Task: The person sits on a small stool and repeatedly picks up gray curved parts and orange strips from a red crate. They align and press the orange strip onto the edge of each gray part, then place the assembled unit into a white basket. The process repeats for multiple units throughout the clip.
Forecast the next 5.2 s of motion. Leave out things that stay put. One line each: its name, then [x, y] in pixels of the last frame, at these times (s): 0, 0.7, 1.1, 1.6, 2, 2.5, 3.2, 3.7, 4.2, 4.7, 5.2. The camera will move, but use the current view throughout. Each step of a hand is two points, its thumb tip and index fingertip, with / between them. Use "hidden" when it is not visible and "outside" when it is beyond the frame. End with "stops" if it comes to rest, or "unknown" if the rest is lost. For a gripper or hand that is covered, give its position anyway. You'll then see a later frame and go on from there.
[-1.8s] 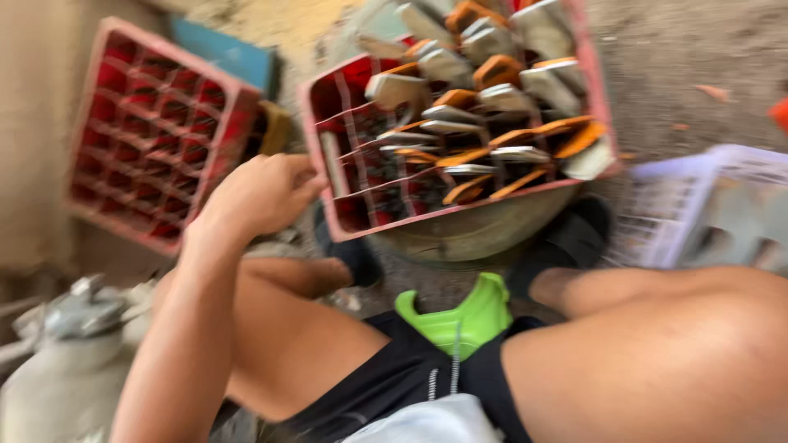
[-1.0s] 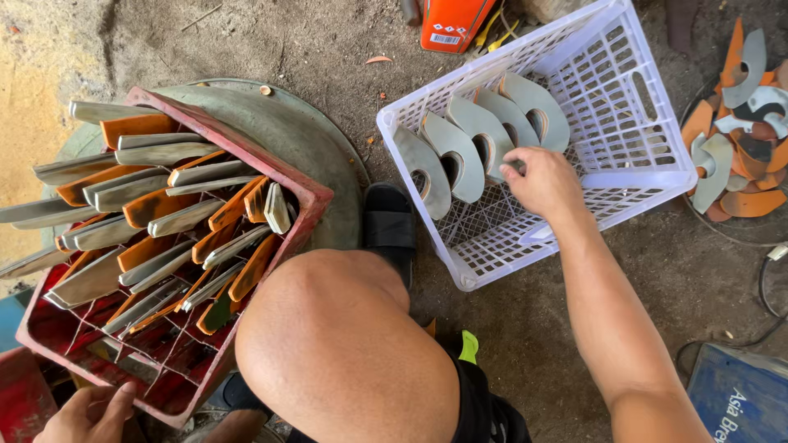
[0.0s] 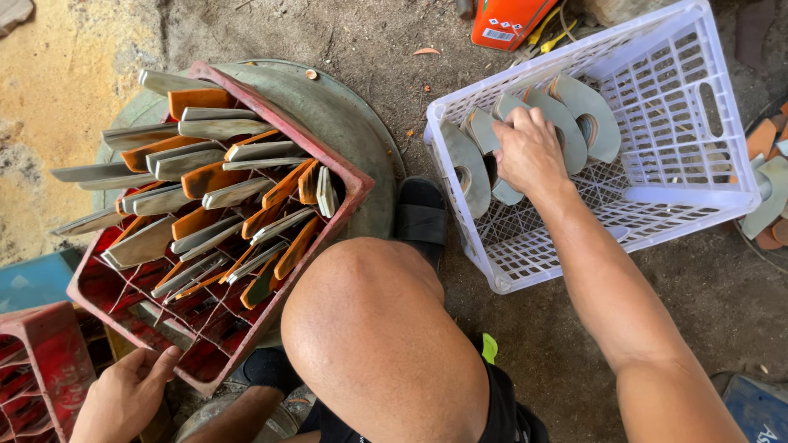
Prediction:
gray curved plate: [187, 276] [187, 276] [151, 334] [119, 352] outside [144, 345] [161, 337] [160, 338] [172, 333] [174, 344] [182, 337]
orange curved strip: [239, 262] [239, 262] [167, 342] outside outside outside outside outside outside outside outside
left hand: [172, 348]/[156, 371] [148, 383]/[149, 372] [172, 335]/[162, 342] [117, 355]/[105, 360] outside/[50, 439] [147, 396]/[148, 363] [174, 370]/[154, 335] [179, 367]/[160, 331] [185, 369]/[172, 321] [195, 366]/[195, 316] [206, 362]/[229, 324]
right hand: [501, 155]/[495, 126] [415, 102]/[418, 92] [207, 321]/[195, 304] [181, 344]/[156, 354] outside/[35, 386] [75, 407]/[62, 325] [104, 349]/[101, 296] [90, 367]/[98, 300] [98, 353]/[104, 292] [122, 408]/[52, 309] [102, 378]/[69, 301]

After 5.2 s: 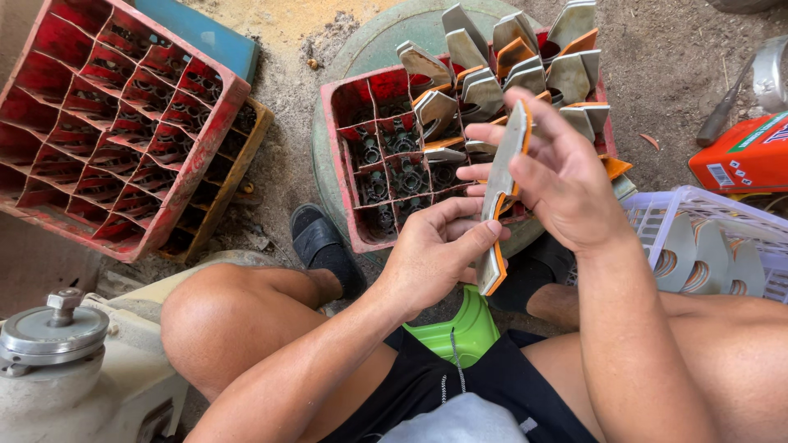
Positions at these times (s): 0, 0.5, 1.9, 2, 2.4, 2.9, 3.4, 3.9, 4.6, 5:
gray curved plate: [501, 191] [504, 190] [530, 227] [530, 229] [354, 179] [351, 155] [405, 171] [464, 187] [477, 196] [478, 196]
orange curved strip: [511, 194] [513, 195] [540, 231] [540, 233] [363, 178] [357, 154] [414, 171] [471, 187] [485, 198] [486, 199]
gray curved plate: [480, 148] [480, 148] [480, 148] [480, 148] [486, 150] [461, 153] [531, 177] [499, 195] [492, 200] [492, 200]
left hand: [494, 223]/[501, 211] [498, 232]/[502, 225] [496, 223]/[500, 286] [500, 224]/[512, 270] [364, 198]/[384, 176] [366, 179]/[366, 137] [417, 186]/[435, 167] [466, 208]/[474, 178] [475, 217]/[480, 189] [476, 217]/[480, 190]
right hand: [519, 170]/[508, 98] [516, 153]/[493, 116] [594, 122]/[554, 184] [592, 127]/[550, 194] [463, 155]/[462, 134] [456, 152]/[462, 139] [504, 158]/[533, 94] [514, 172]/[509, 117] [495, 165]/[483, 124] [494, 165]/[483, 123]

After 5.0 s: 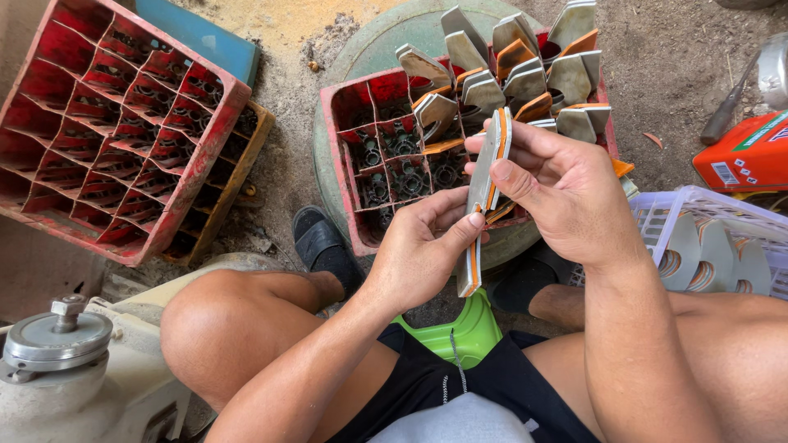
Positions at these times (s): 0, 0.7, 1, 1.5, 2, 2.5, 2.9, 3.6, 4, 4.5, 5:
gray curved plate: [480, 197] [480, 199] [476, 197] [470, 198] [487, 197] [496, 199] [499, 213] [505, 217] [518, 222] [500, 235] [508, 229]
orange curved strip: [489, 199] [488, 201] [483, 199] [478, 199] [499, 201] [504, 203] [507, 215] [511, 218] [529, 226] [506, 237] [515, 231]
gray curved plate: [495, 199] [494, 201] [490, 200] [483, 200] [505, 202] [510, 204] [513, 216] [517, 219] [535, 228] [511, 238] [520, 234]
left hand: [478, 218]/[483, 190] [481, 222]/[485, 189] [483, 219]/[487, 189] [478, 217]/[481, 190] [490, 224]/[490, 191] [496, 234]/[504, 222] [499, 250]/[509, 240] [506, 261]/[515, 243] [478, 219]/[509, 246] [480, 218]/[494, 272] [481, 218]/[492, 277]
right hand: [496, 166]/[485, 123] [497, 164]/[485, 124] [491, 161]/[478, 124] [489, 161]/[467, 130] [499, 163]/[480, 133] [526, 191]/[509, 113] [491, 228]/[501, 135] [513, 247]/[526, 112] [612, 105]/[546, 186] [549, 128]/[515, 192] [590, 115]/[535, 200]

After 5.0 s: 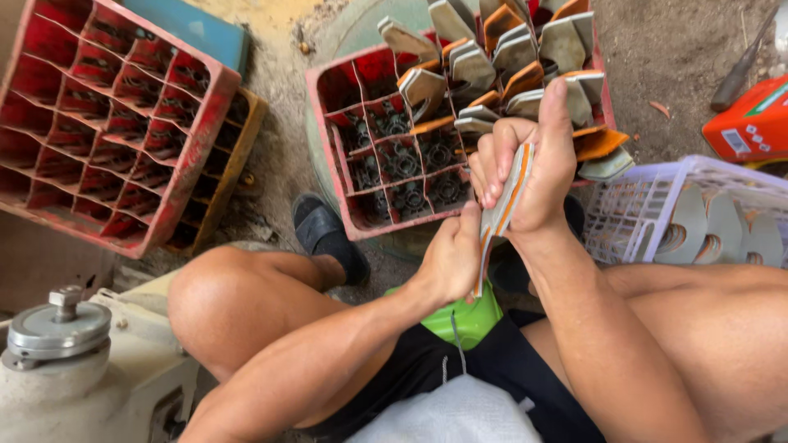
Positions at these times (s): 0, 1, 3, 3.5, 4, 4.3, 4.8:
gray curved plate: [496, 215] outside hidden hidden hidden hidden hidden
orange curved strip: [504, 217] outside hidden hidden hidden hidden hidden
gray curved plate: [508, 219] outside hidden hidden hidden hidden hidden
left hand: [470, 205]/[484, 264] [526, 229]/[519, 239] [375, 212]/[366, 205] [368, 87]/[370, 77] [372, 87]/[374, 72] [372, 87]/[372, 72] [367, 140]/[385, 114]
right hand: [571, 94]/[519, 184] outside [681, 168]/[691, 149] [409, 137]/[402, 93] [405, 137]/[399, 90] [409, 135]/[396, 91] [411, 139]/[411, 117]

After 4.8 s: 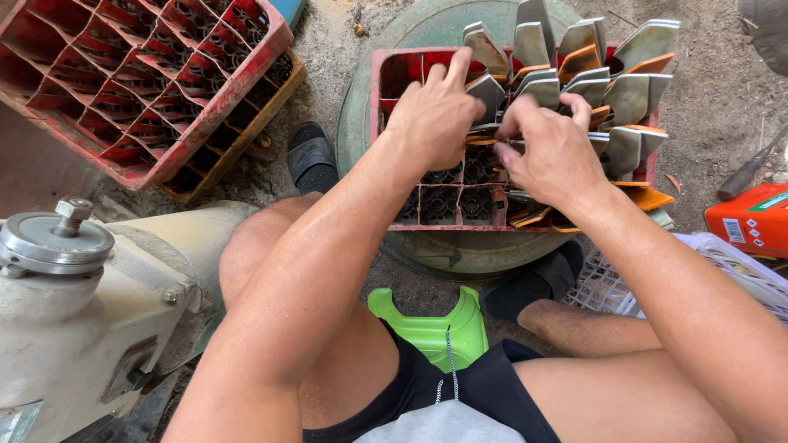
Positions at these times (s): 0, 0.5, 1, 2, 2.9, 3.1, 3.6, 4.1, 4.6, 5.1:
gray curved plate: [485, 102] [473, 97] [468, 110] [550, 94] [552, 91] [556, 93] [558, 97] [556, 99] [560, 98] [576, 108]
orange curved strip: [481, 141] [474, 118] [459, 159] [592, 83] [589, 93] [579, 97] [573, 102] [570, 104] [573, 103] [588, 111]
left hand: [447, 139]/[473, 119] [448, 106]/[455, 103] [446, 112]/[443, 104] [539, 113]/[526, 109] [567, 118]/[565, 85] [562, 124]/[562, 95] [563, 126]/[563, 93] [562, 128]/[557, 100] [566, 128]/[560, 101] [583, 139]/[565, 104]
right hand: [497, 153]/[507, 130] [495, 129]/[495, 119] [465, 174]/[453, 160] [535, 124]/[570, 45] [662, 52]/outside [636, 61]/outside [621, 69]/outside [604, 83]/outside [616, 77]/outside [601, 113]/outside

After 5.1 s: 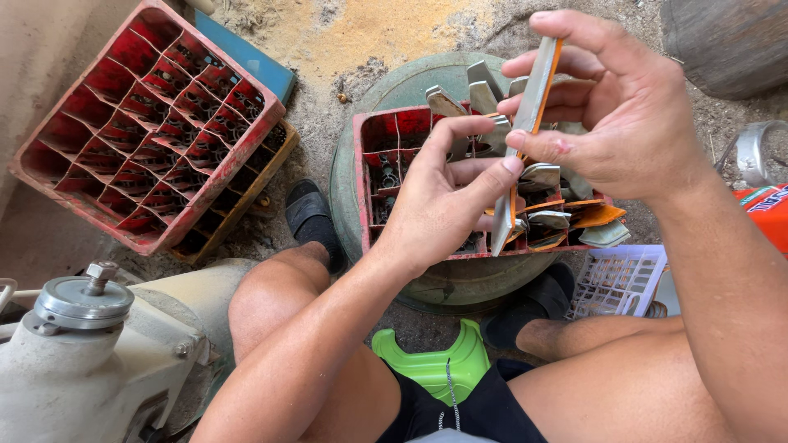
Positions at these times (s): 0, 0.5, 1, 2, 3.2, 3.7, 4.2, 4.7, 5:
gray curved plate: [522, 138] [531, 134] [532, 130] [535, 125] [549, 114] [570, 111] [543, 103] [539, 142] [550, 149]
orange curved strip: [531, 140] [539, 136] [540, 132] [549, 134] [556, 124] [577, 124] [539, 100] [536, 141] [548, 149]
left hand: [512, 165]/[500, 138] [522, 183]/[525, 184] [522, 182]/[530, 180] [521, 188]/[516, 159] [507, 159]/[522, 164] [531, 157]/[568, 163] [498, 142]/[554, 155] [531, 210]/[561, 156] [542, 231]/[564, 181]
right hand: [522, 144]/[543, 26] [524, 145]/[554, 28] [525, 139]/[556, 28] [577, 94]/[535, 57] [623, 70]/[549, 48] [687, 56]/[581, 40] [626, 94]/outside [579, 157]/[566, 70] [589, 149]/[577, 75]

